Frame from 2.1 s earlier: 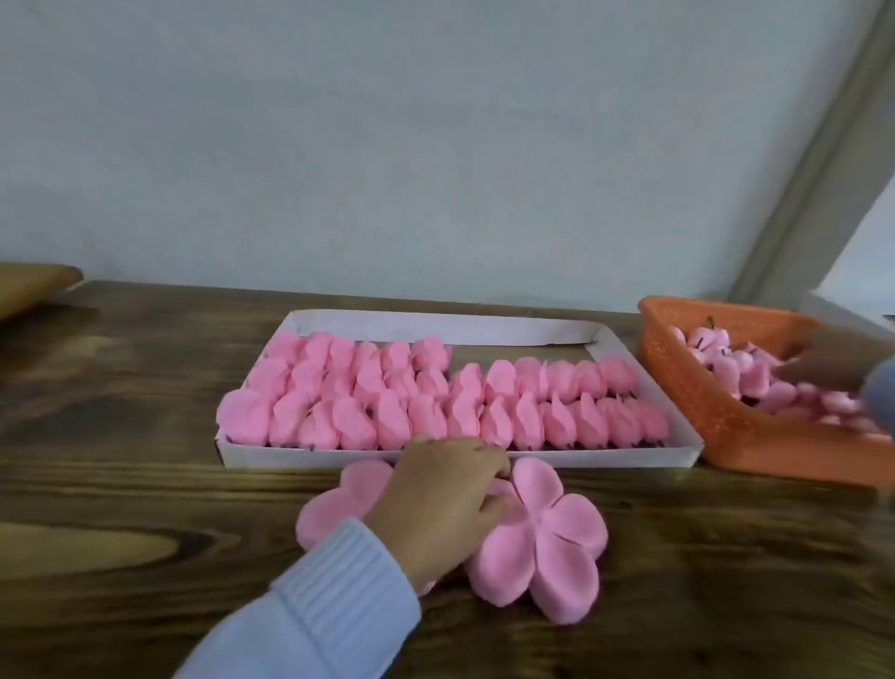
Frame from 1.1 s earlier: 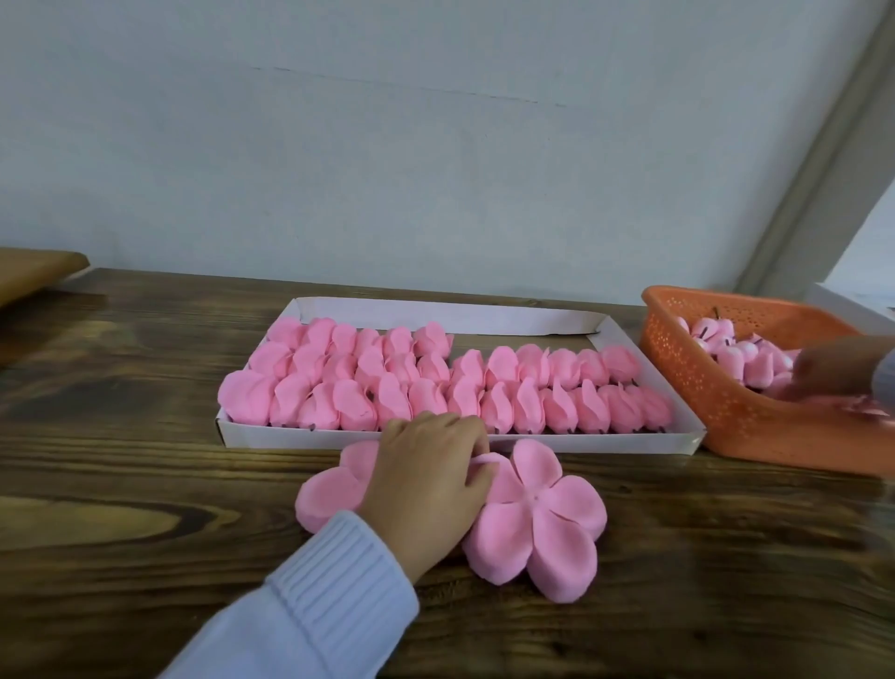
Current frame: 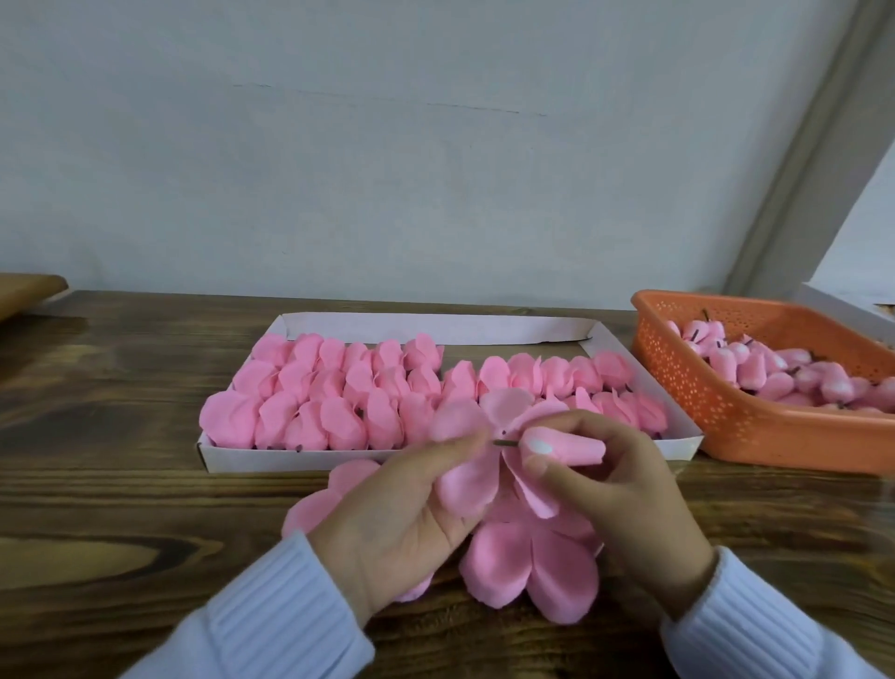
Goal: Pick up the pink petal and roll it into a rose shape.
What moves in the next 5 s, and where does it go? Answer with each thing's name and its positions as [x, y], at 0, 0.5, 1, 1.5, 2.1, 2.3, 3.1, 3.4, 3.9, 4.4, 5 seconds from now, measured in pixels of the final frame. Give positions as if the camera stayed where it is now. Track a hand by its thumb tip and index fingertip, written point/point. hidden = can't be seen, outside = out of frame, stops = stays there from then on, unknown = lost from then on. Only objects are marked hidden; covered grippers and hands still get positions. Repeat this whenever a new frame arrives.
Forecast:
pink rosebud core with wire stem: [562, 447] [593, 436] [542, 472] [523, 473] [508, 475] [511, 488] [472, 467] [457, 440] [475, 456] [478, 410] [456, 433]
pink five-lobed petal sheet: [499, 445] [477, 453] [482, 451] [482, 472] [486, 489] [499, 489] [505, 488] [496, 472] [499, 469] [499, 430] [485, 449]
left hand: [493, 434]/[525, 424] [461, 458]/[475, 439] [468, 455]/[495, 456] [491, 455]/[516, 463] [501, 510]/[541, 465] [513, 541]/[549, 497] [521, 468]/[550, 494] [499, 449]/[520, 449] [513, 464]/[518, 454] [517, 421]/[506, 426] [526, 449]/[520, 416]
right hand: [522, 467]/[519, 444] [551, 438]/[553, 417] [506, 488]/[513, 447] [503, 482]/[488, 449] [497, 490]/[494, 459] [500, 496]/[492, 463] [495, 431]/[488, 430] [500, 436]/[500, 440] [502, 438]/[507, 443] [515, 428]/[528, 374] [497, 456]/[483, 395]

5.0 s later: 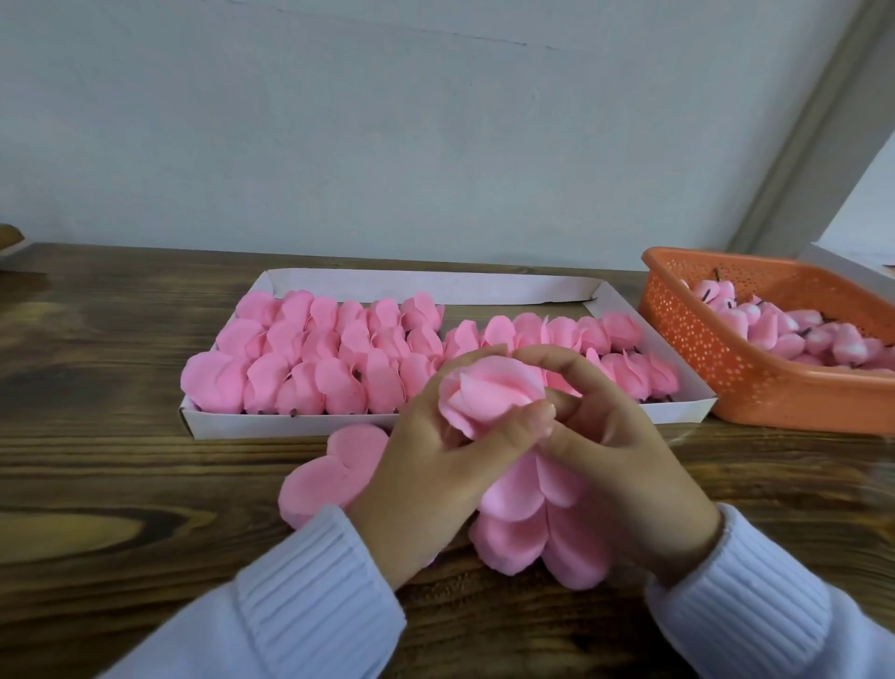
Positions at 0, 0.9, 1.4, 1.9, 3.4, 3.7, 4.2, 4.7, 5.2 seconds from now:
pink rosebud core with wire stem: [471, 396] [461, 430] [447, 416] [479, 441] [473, 437] [449, 423] [487, 454] [430, 421] [479, 435]
pink five-lobed petal sheet: [503, 413] [489, 426] [479, 405] [499, 427] [500, 433] [477, 413] [509, 438] [460, 409] [497, 437]
left hand: [554, 413]/[539, 377] [542, 410]/[528, 339] [525, 391]/[552, 391] [563, 443]/[590, 439] [553, 423]/[555, 375] [534, 418]/[531, 364] [585, 457]/[580, 457] [522, 393]/[567, 389] [587, 463]/[617, 429]
right hand: [523, 421]/[501, 354] [537, 435]/[517, 382] [528, 395]/[530, 396] [532, 398]/[540, 396] [520, 421]/[483, 427] [522, 408]/[512, 405] [524, 417]/[532, 418] [529, 434]/[528, 379] [508, 451]/[471, 420]

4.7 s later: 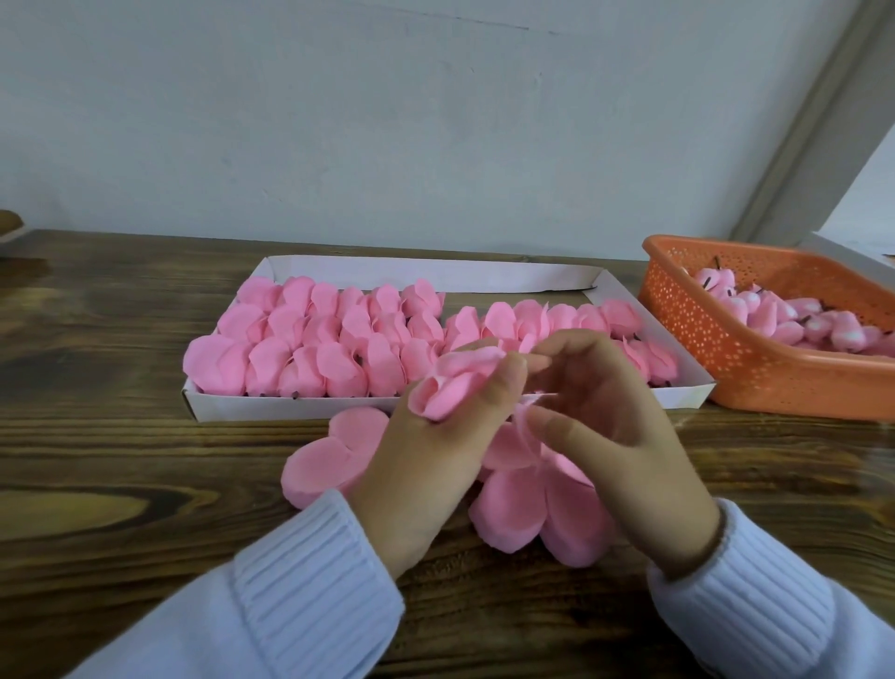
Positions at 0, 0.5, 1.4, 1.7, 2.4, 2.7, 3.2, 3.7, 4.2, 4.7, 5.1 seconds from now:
pink rosebud core with wire stem: [432, 396] [480, 412] [478, 405] [488, 413] [486, 400] [503, 416] [522, 443] [488, 412] [500, 355] [483, 381] [480, 384]
pink five-lobed petal sheet: [461, 386] [498, 414] [486, 402] [498, 412] [504, 400] [501, 416] [517, 439] [495, 410] [511, 369] [492, 381] [486, 385]
left hand: [524, 367]/[567, 366] [587, 438]/[616, 405] [577, 396]/[557, 366] [573, 429]/[564, 437] [573, 432]/[578, 399] [555, 442]/[561, 406] [552, 463]/[552, 403] [570, 417]/[538, 403] [591, 388]/[589, 380] [595, 380]/[590, 378] [601, 372]/[580, 409]
right hand: [529, 412]/[529, 360] [509, 428]/[472, 399] [545, 381]/[571, 341] [551, 376]/[569, 323] [566, 362]/[541, 368] [525, 402]/[516, 389] [529, 416]/[526, 343] [560, 361]/[523, 362] [505, 401]/[488, 357] [516, 394]/[467, 400] [520, 406]/[466, 400]

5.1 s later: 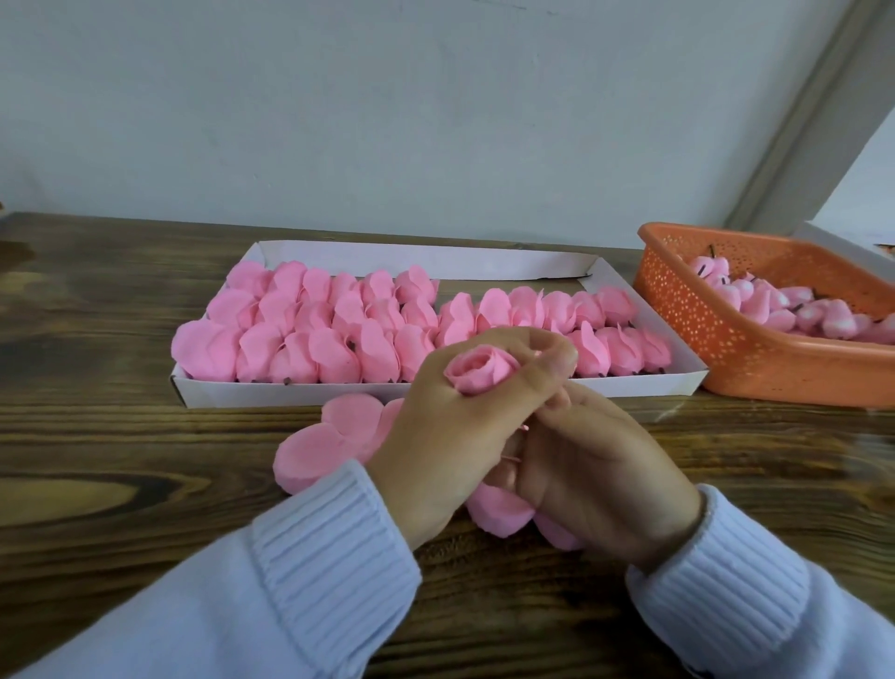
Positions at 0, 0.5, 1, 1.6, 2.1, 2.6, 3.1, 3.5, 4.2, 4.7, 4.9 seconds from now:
pink rosebud core with wire stem: [475, 368] [480, 360] [487, 364] [372, 301] hidden hidden hidden hidden hidden hidden hidden
pink five-lobed petal sheet: [481, 370] [488, 365] [489, 367] [370, 309] [360, 402] [367, 388] [374, 372] [380, 359] [358, 365] [350, 368] [347, 361]
pink five-lobed petal sheet: [344, 438] [344, 438] [344, 438] [344, 438] [344, 438] [374, 456] [375, 450] [394, 436] [379, 431] stops
left hand: [597, 355]/[576, 392] [589, 369]/[572, 396] [607, 351]/[578, 416] [423, 297]/[424, 339] [361, 379]/[345, 397] [370, 377]/[356, 377] [353, 378]/[345, 395] [389, 359]/[395, 339] [344, 358]/[358, 375] [326, 364]/[342, 361] [331, 353]/[339, 362]
right hand: [515, 390]/[461, 385] [499, 378]/[461, 396] [517, 396]/[455, 395] [520, 373]/[514, 375] [479, 433]/[466, 439] [475, 433]/[465, 436] [475, 435]/[464, 438] [488, 418]/[474, 406] [500, 404]/[487, 398] stops

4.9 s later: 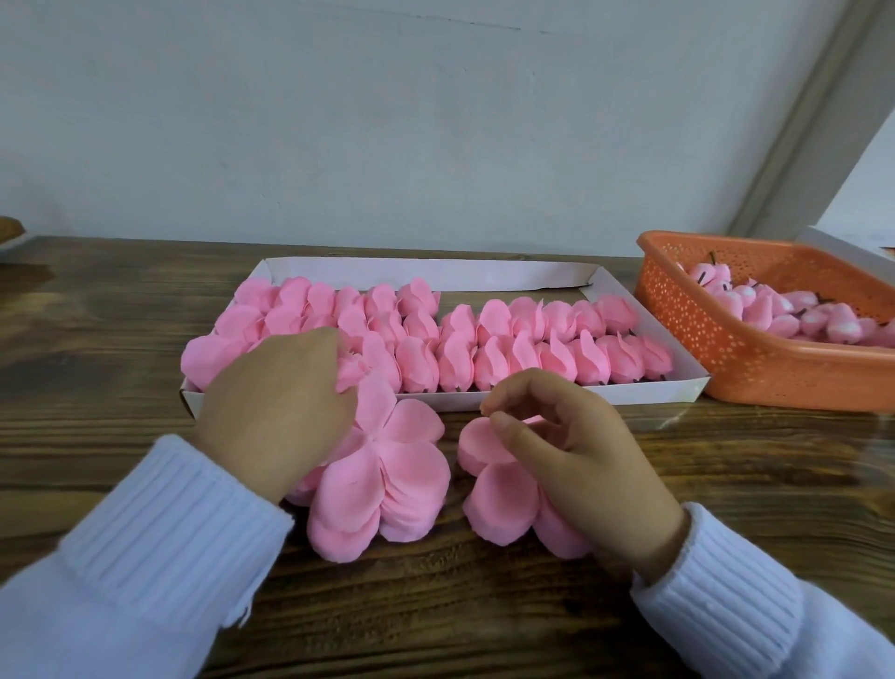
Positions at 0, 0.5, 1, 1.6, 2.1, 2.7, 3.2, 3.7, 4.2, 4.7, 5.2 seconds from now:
pink rosebud core with wire stem: hidden hidden [392, 359] [445, 397] hidden hidden hidden hidden [477, 383] [453, 376] [473, 400]
pink five-lobed petal sheet: [348, 372] [354, 370] [382, 362] [439, 397] [403, 321] [463, 376] [454, 381] [463, 388] [484, 391] [460, 379] [484, 398]
pink five-lobed petal sheet: [371, 441] [374, 435] [400, 407] [496, 405] [513, 386] [503, 405] [504, 412] [517, 420] [518, 412] [512, 404] [533, 405]
left hand: [333, 365]/[341, 374] [346, 366]/[353, 359] [383, 352]/[379, 369] [501, 380]/[476, 397] [469, 264]/[482, 362] [433, 293]/[514, 351] [453, 319]/[522, 346] [506, 347]/[532, 296] [564, 425]/[595, 374] [527, 354]/[547, 328] [566, 380]/[598, 360]
right hand: [497, 418]/[479, 412] [493, 416]/[481, 419] [492, 409]/[483, 393] [506, 378]/[499, 391] [531, 373]/[516, 368] [520, 400]/[505, 378] [513, 405]/[499, 377] [488, 413]/[485, 363] [506, 416]/[487, 354] [514, 373]/[492, 361] [541, 367]/[543, 388]

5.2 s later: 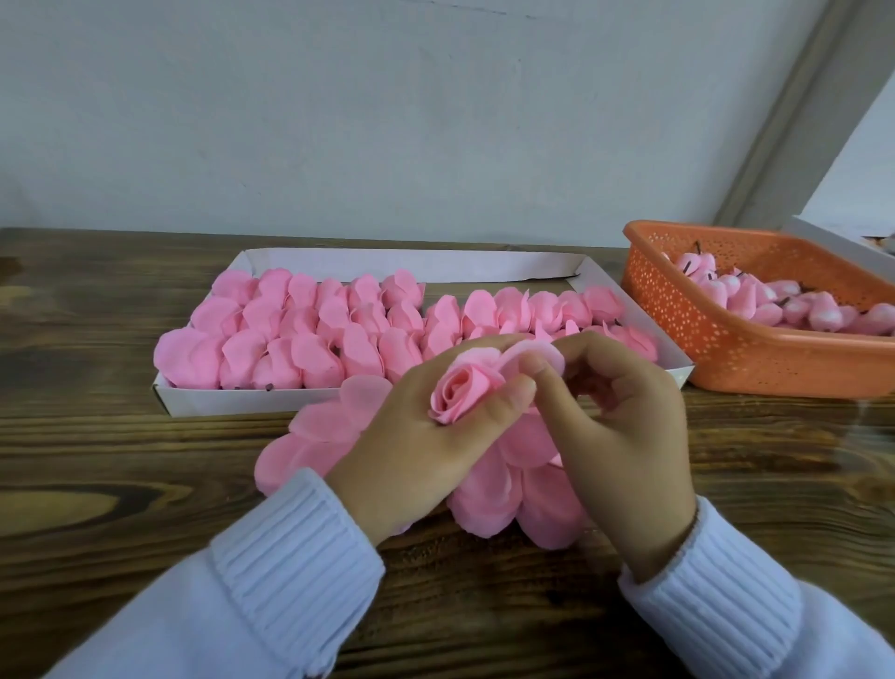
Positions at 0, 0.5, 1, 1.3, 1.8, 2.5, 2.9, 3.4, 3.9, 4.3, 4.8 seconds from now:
pink rosebud core with wire stem: [452, 392] [410, 355] [465, 339] [455, 380] [432, 367] [435, 380] [442, 386] [441, 387] [416, 360] [463, 364] [433, 380]
pink five-lobed petal sheet: [463, 389] [417, 356] [474, 360] [467, 391] [443, 370] [445, 377] [449, 384] [448, 386] [424, 364] [474, 374] [447, 379]
pink five-lobed petal sheet: [512, 396] [476, 391] [507, 391] [502, 429] [498, 420] [499, 403] [494, 393] [491, 397] [489, 385] [504, 390] [485, 379]
left hand: [546, 370]/[578, 349] [496, 327]/[504, 381] [552, 394]/[563, 352] [584, 482]/[586, 402] [529, 367]/[561, 356] [530, 371]/[527, 319] [529, 371]/[535, 334] [534, 382]/[540, 388] [476, 360]/[487, 362] [554, 444]/[539, 356] [538, 388]/[567, 361]
right hand: [522, 357]/[524, 379] [512, 380]/[527, 338] [489, 403]/[481, 345] [482, 425]/[449, 375] [507, 386]/[455, 362] [518, 359]/[513, 375] [513, 358]/[517, 364] [522, 359]/[525, 343] [477, 410]/[482, 363] [506, 385]/[460, 364] [499, 403]/[453, 363]

